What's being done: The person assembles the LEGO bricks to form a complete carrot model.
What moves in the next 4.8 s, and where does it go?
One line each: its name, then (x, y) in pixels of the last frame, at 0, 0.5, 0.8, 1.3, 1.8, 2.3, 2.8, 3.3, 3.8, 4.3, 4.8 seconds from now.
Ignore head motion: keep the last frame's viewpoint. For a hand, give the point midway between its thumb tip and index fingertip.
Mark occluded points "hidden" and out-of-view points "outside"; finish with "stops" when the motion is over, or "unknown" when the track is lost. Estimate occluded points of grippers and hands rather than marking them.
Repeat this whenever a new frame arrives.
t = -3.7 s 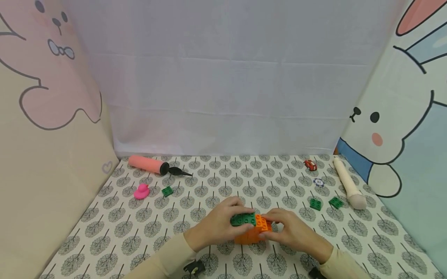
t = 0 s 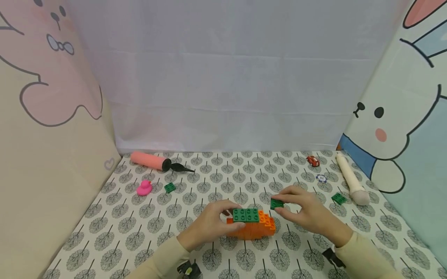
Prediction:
small green square brick: (277, 204) (266, 213) stops
small green square brick: (339, 198) (339, 198) (339, 198) (339, 198) (339, 198) (339, 198) (343, 200) (344, 201) (326, 196) (285, 206) (274, 214)
right hand: (273, 205) (263, 215) (262, 216) (261, 217) (261, 217) (290, 196) (334, 197) (338, 201) (319, 196) (279, 206) (268, 215)

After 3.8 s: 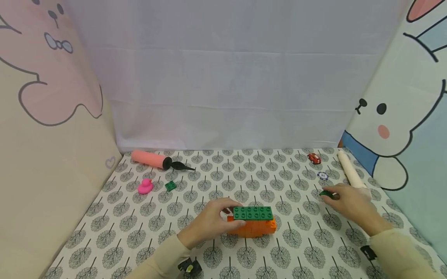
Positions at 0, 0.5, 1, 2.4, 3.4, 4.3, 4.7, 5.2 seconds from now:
small green square brick: (327, 194) (285, 204) (274, 213) stops
small green square brick: (170, 186) (170, 186) (170, 186) (170, 186) (170, 186) (171, 185) (173, 185) (208, 192)
left hand: (244, 217) (244, 217) (244, 217) (245, 217) (241, 215) (173, 184) (176, 185) (212, 193)
right hand: (320, 194) (279, 204) (268, 213) (266, 212) (260, 216) stops

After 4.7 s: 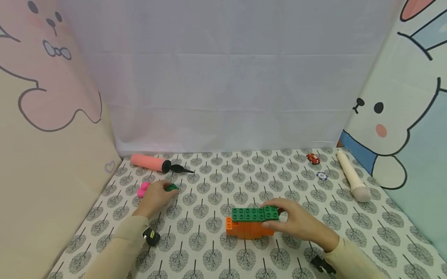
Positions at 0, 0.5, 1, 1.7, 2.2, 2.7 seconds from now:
small green square brick: (172, 188) (206, 194) (226, 209) (231, 212) stops
left hand: (175, 187) (210, 195) (229, 209) (236, 215) stops

